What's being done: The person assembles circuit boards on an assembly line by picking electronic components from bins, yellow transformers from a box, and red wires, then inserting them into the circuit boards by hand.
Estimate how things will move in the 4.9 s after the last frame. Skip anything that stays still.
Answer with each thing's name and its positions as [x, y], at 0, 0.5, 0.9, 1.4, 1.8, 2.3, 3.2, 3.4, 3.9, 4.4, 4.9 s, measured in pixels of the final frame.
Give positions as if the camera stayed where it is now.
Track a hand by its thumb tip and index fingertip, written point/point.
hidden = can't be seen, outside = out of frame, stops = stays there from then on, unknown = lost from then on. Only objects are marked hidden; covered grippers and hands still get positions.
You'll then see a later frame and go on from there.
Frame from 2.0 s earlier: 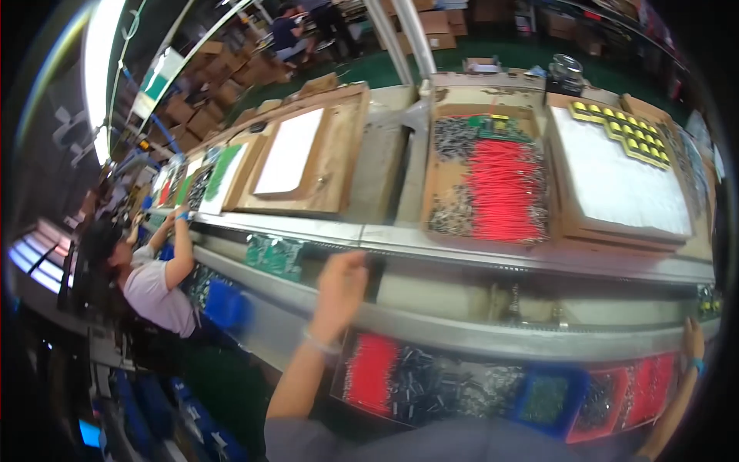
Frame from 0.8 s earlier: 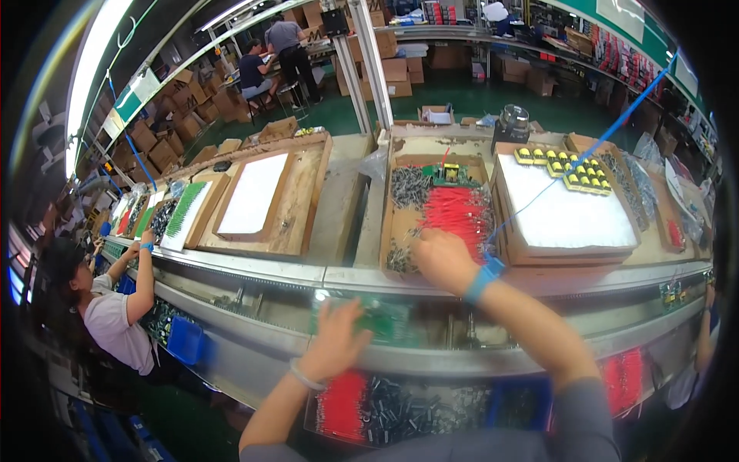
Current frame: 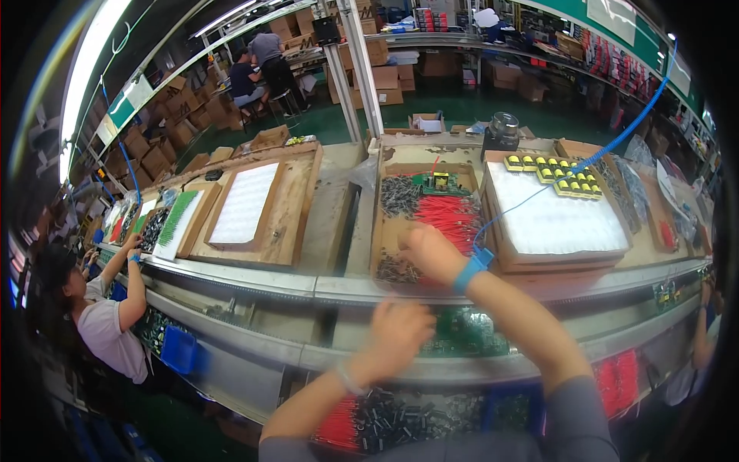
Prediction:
left hand: [427, 334]/[430, 319] [376, 244]/[375, 243] [375, 240]/[379, 231] [395, 330]/[404, 315] [393, 352]/[399, 342] [390, 358]/[398, 346] [380, 350]/[389, 339] [376, 347]/[384, 336] [375, 346]/[384, 336] [386, 339]/[389, 334] [385, 335]/[386, 330]
right hand: [403, 258]/[407, 251] [457, 323]/[451, 314] [489, 347]/[484, 340] [468, 344]/[465, 340] [466, 344]/[461, 339] [467, 342]/[465, 337] [468, 346]/[454, 335] [465, 347]/[452, 336] [463, 346]/[454, 336] [523, 361]/[520, 341] [566, 375]/[571, 356]

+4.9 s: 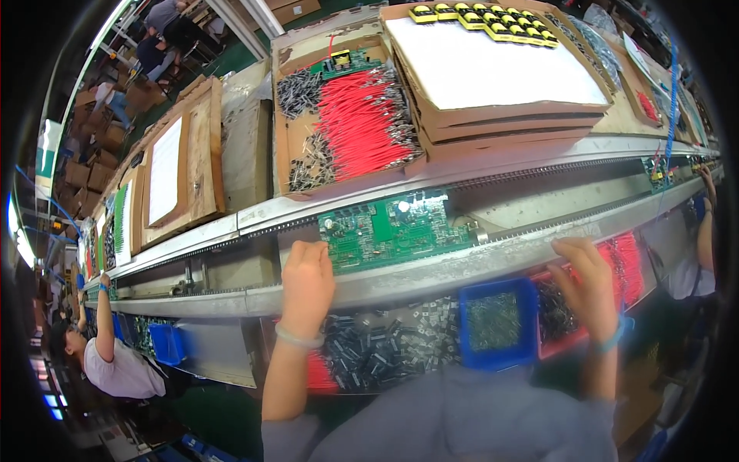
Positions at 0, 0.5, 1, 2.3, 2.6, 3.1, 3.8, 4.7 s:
left hand: [325, 251]/[325, 245] [317, 253]/[315, 253] [361, 267]/[358, 262] [537, 309]/[540, 302] [557, 303]/[563, 292] [557, 312]/[563, 304] [559, 358]/[570, 342] [348, 304]/[352, 290]
right hand: [556, 268]/[559, 245] [572, 268]/[577, 249] [567, 291]/[569, 282] [570, 289]/[573, 276] [549, 267]/[547, 251] [467, 235]/[462, 225] [462, 231]/[462, 225] [455, 235]/[465, 230]

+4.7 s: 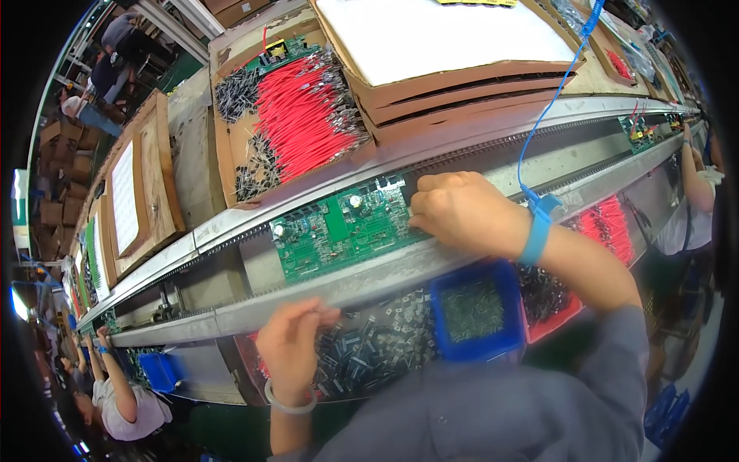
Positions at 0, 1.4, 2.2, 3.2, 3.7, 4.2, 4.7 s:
left hand: [313, 314]/[315, 299] [320, 253]/[321, 243] [326, 255]/[325, 247] [338, 295]/[337, 277] [392, 336]/[394, 329] [441, 328]/[438, 318] [500, 294]/[496, 289]
right hand: [419, 223]/[429, 216] [418, 218]/[427, 214] [410, 347]/[410, 340] [408, 330]/[402, 319] [474, 320]/[472, 311] [493, 302]/[495, 298] [526, 263]/[523, 259]

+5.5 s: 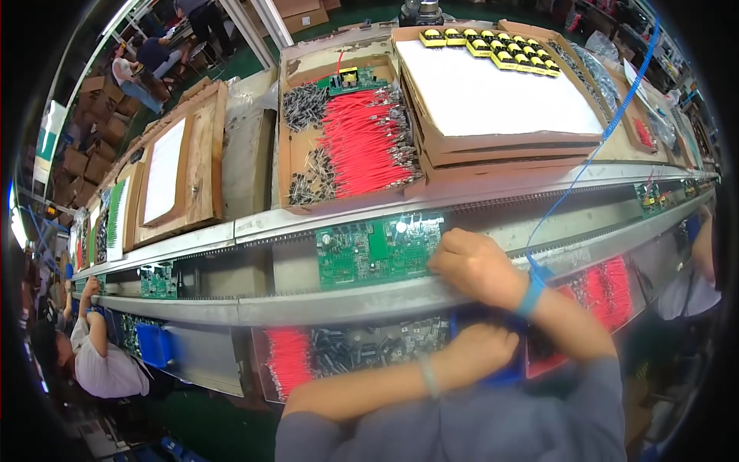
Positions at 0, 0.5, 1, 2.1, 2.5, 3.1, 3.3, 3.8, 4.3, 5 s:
left hand: [499, 352]/[501, 345] [502, 349]/[502, 343] [500, 358]/[511, 341] [342, 305]/[341, 300] [346, 280]/[347, 273] [347, 280]/[347, 273] [347, 279]/[346, 273] [351, 280]/[348, 274] [359, 289]/[358, 276] [412, 350]/[421, 339]
right hand: [445, 270]/[439, 266] [447, 272]/[440, 266] [446, 272]/[437, 265] [444, 271]/[437, 266] [436, 330]/[436, 320] [423, 356]/[427, 350] [421, 354]/[424, 348] [418, 355]/[411, 345] [436, 339]/[432, 334] [441, 268]/[437, 262]

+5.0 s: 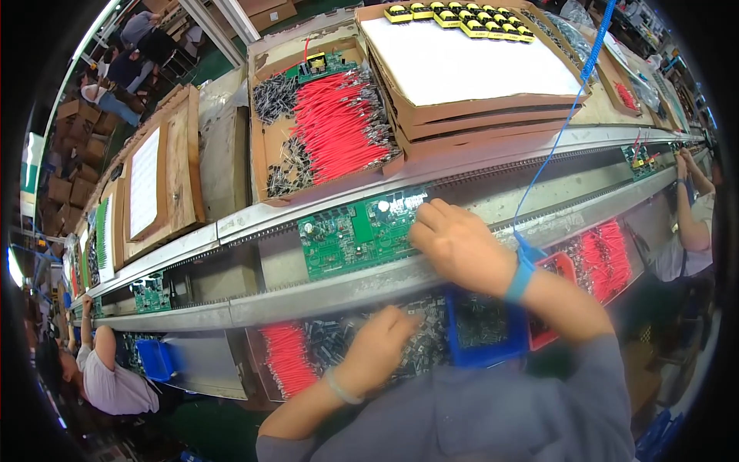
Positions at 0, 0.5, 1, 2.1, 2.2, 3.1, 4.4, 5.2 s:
left hand: [409, 334]/[417, 321] [407, 336]/[414, 325] [374, 324]/[375, 316] [389, 258]/[390, 251] [390, 258]/[392, 250] [312, 280]/[308, 270] [319, 273]/[318, 269] [336, 290]/[338, 282]
right hand: [430, 246]/[424, 240] [412, 259]/[412, 250] [415, 290]/[412, 275] [406, 344]/[403, 335] [404, 345]/[400, 336] [348, 263]/[348, 259] [408, 330]/[406, 321] [404, 252]/[390, 232]

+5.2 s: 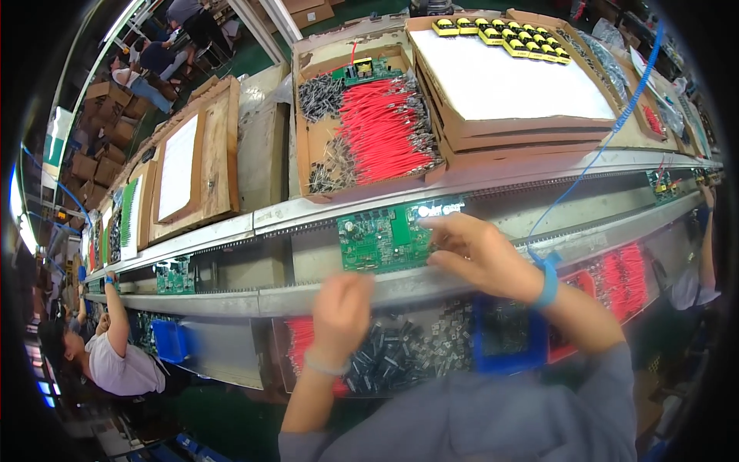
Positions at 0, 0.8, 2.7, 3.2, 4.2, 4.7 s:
small black capacitor: hidden hidden [415, 328] [331, 263] [344, 256] [350, 254]
left hand: [368, 289]/[371, 281] [422, 347]/[426, 335] [410, 332]/[415, 318] [328, 272]/[329, 258] [334, 262]/[337, 255] [340, 266]/[346, 254]
right hand: [439, 256]/[428, 236] [440, 240]/[434, 229] [430, 248]/[424, 240] [433, 253]/[425, 248] [425, 258]/[423, 252] [425, 255]/[422, 249]

